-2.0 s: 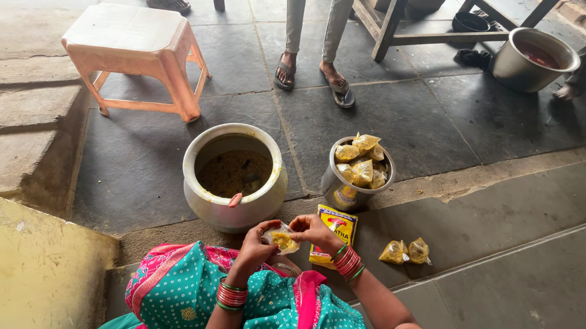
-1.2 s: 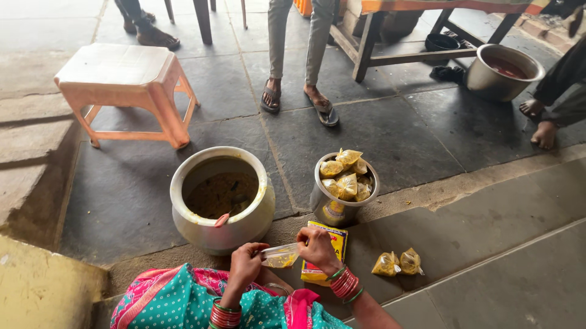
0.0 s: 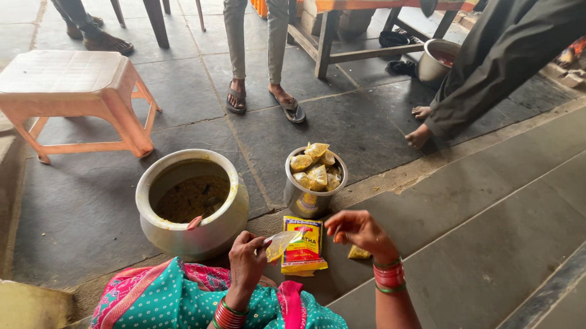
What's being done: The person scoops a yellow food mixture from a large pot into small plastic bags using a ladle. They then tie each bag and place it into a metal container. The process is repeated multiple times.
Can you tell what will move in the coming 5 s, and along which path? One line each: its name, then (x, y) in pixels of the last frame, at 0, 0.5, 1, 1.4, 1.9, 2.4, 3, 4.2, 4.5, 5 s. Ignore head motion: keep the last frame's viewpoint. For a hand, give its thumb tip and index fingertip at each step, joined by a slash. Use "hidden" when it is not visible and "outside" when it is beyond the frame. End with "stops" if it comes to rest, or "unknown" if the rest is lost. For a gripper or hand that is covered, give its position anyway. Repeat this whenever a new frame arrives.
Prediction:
small plastic bag of yellow food: (279, 245) (267, 238) (257, 245) (263, 243) (281, 262) (274, 215) (271, 260) (258, 231) (261, 227) (263, 235)
left hand: (265, 243)/(265, 238) (259, 240)/(258, 236) (254, 239)/(252, 238) (249, 242)/(250, 232) (261, 254)/(268, 254) (256, 231)/(257, 230) (252, 262)/(256, 260) (252, 233)/(256, 242) (255, 235)/(258, 239) (260, 249)/(261, 245)
right hand: (337, 235)/(328, 226) (302, 198)/(303, 180) (269, 243)/(271, 235) (275, 227)/(269, 223) (299, 234)/(295, 237) (287, 231)/(283, 234) (282, 244)/(281, 246) (261, 230)/(257, 225) (267, 228)/(261, 209) (267, 226)/(266, 220)

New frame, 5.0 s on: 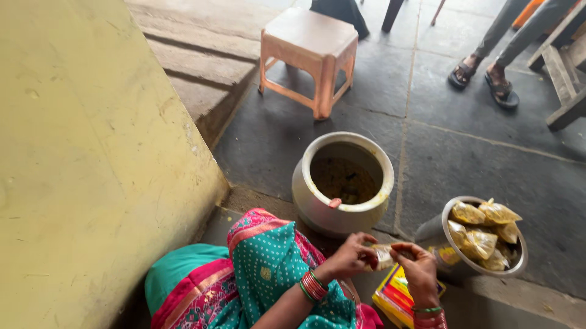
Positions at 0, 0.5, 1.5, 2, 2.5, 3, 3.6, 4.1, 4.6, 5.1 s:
small plastic bag of yellow food: (383, 257) (366, 257) (367, 273) (378, 272) (371, 260) (372, 258) (369, 252) (374, 242) (366, 242) (373, 265)
left hand: (373, 267)/(376, 265) (364, 245)/(366, 250) (370, 267)/(373, 264) (374, 264)/(375, 259) (370, 265)/(378, 250) (370, 252)/(367, 254) (373, 246)/(375, 252) (367, 255)/(370, 244) (361, 231)/(367, 238) (373, 254)/(380, 248)
right hand: (391, 251)/(393, 245) (378, 271)/(372, 266) (377, 255)/(378, 257) (380, 253)/(380, 253) (381, 250)/(376, 250) (372, 256)/(376, 246) (371, 261)/(375, 252) (388, 237)/(388, 234) (382, 241)/(379, 238) (384, 246)/(379, 243)

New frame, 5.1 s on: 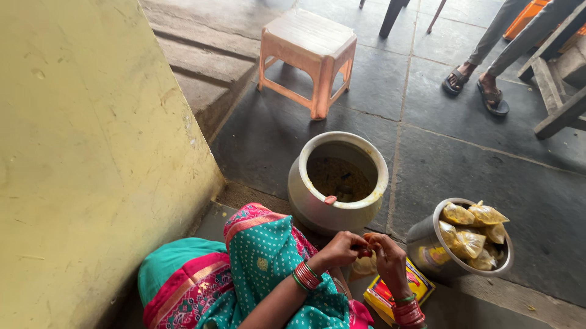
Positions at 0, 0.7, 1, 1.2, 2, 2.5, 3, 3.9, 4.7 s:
small plastic bag of yellow food: (364, 262) (365, 256) (366, 248) (360, 250) (383, 271) outside outside stops
small clear plastic bag: hidden hidden hidden hidden hidden hidden hidden (370, 325) (368, 256)
left hand: (365, 252)/(372, 247) (362, 258)/(369, 242) (360, 244)/(358, 239) (360, 247)/(361, 247) (344, 255)/(351, 254) (340, 293)/(345, 275) (335, 291)/(330, 279) (336, 293)/(331, 281) (366, 262)/(366, 261)
right hand: (376, 244)/(371, 241) (371, 241)/(368, 241) (372, 240)/(369, 228) (362, 259)/(366, 243) (357, 275)/(365, 275) outside (360, 328)/(373, 309) (377, 327)/(377, 326) (369, 275)/(371, 263)

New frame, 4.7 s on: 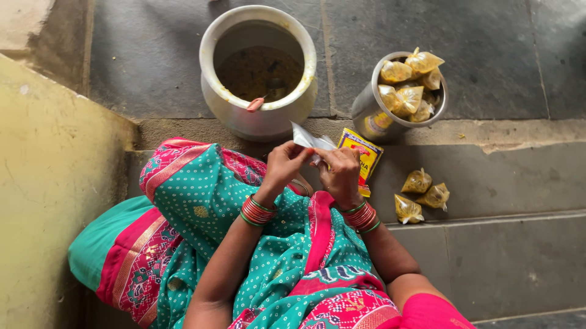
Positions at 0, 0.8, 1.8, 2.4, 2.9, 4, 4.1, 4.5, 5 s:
small clear plastic bag: (311, 143) (285, 122) (298, 141) (296, 139) (305, 132) (229, 114) (215, 111) (194, 104) (197, 103)
long metal ladle with pink handle tip: (263, 98) (263, 98) (263, 98) (263, 98) (263, 98) (263, 98) (263, 98) (265, 96) (277, 55)
left hand: (312, 150)/(312, 149) (292, 140)/(291, 137) (278, 140)/(281, 132) (290, 132)/(289, 128) (278, 119)/(277, 110) (215, 122)/(210, 111) (211, 121)/(199, 112) (201, 112)/(186, 111) (198, 108)/(188, 109)
right hand: (316, 162)/(315, 150) (302, 157)/(301, 151) (315, 141)/(318, 132) (315, 134)/(315, 130) (337, 119)/(331, 114) (302, 103)/(301, 97) (292, 90)/(293, 88) (252, 91)/(271, 89) (300, 75)/(292, 59)

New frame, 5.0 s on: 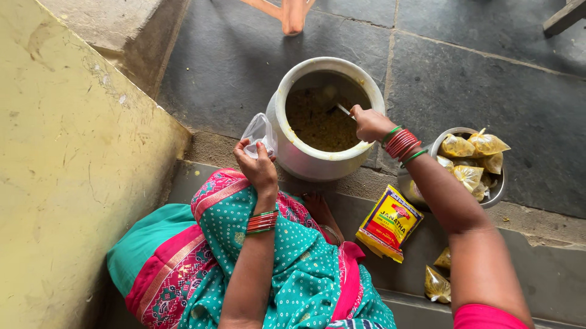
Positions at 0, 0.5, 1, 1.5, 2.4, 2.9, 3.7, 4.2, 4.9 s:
small clear plastic bag: (258, 136) (255, 134) (258, 130) (283, 123) (292, 129) (284, 125) (297, 140) (330, 180) (341, 186)
long metal ladle with pink handle tip: (345, 111) (337, 124) (319, 141) (352, 147) (331, 152) (332, 148) (351, 139) (338, 143) (338, 143)
left hand: (259, 141)/(248, 139) (255, 139)/(246, 137) (259, 134)/(251, 133) (291, 135)/(274, 120) (308, 131)/(278, 109) (301, 132)/(273, 112) (306, 152)/(284, 124) (329, 197)/(331, 165) (318, 178)/(325, 173)
right hand: (360, 129)/(355, 112) (337, 127)/(343, 132) (346, 151)/(346, 156) (387, 184)/(380, 179) (364, 196)/(362, 184) (365, 191)/(364, 180) (353, 122)/(356, 125) (348, 168)/(347, 166) (363, 176)/(362, 178)

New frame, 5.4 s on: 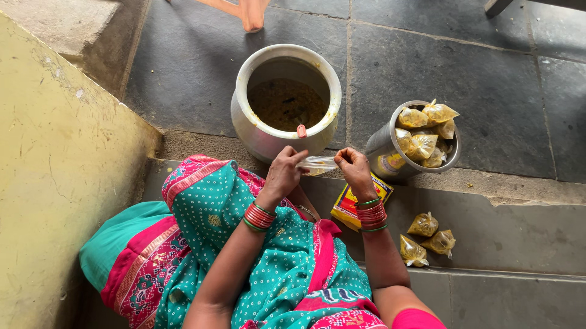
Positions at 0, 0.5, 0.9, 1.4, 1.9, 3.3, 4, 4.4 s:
small clear plastic bag: (317, 165) (330, 168) (337, 172) (350, 169) (349, 132) (343, 171) (341, 178) (333, 168)
left hand: (304, 167)/(306, 152) (322, 165)/(323, 161) (318, 171)/(319, 171) (337, 151)/(336, 154) (331, 152)/(333, 152) (340, 165)/(339, 177) (338, 179)/(341, 183) (329, 164)/(330, 171)
right hand: (336, 155)/(336, 158) (339, 169)/(339, 154) (355, 174)/(351, 173) (377, 166)/(371, 168) (369, 165)/(363, 169) (348, 173)/(349, 158) (353, 165)/(352, 162) (344, 186)/(338, 181)

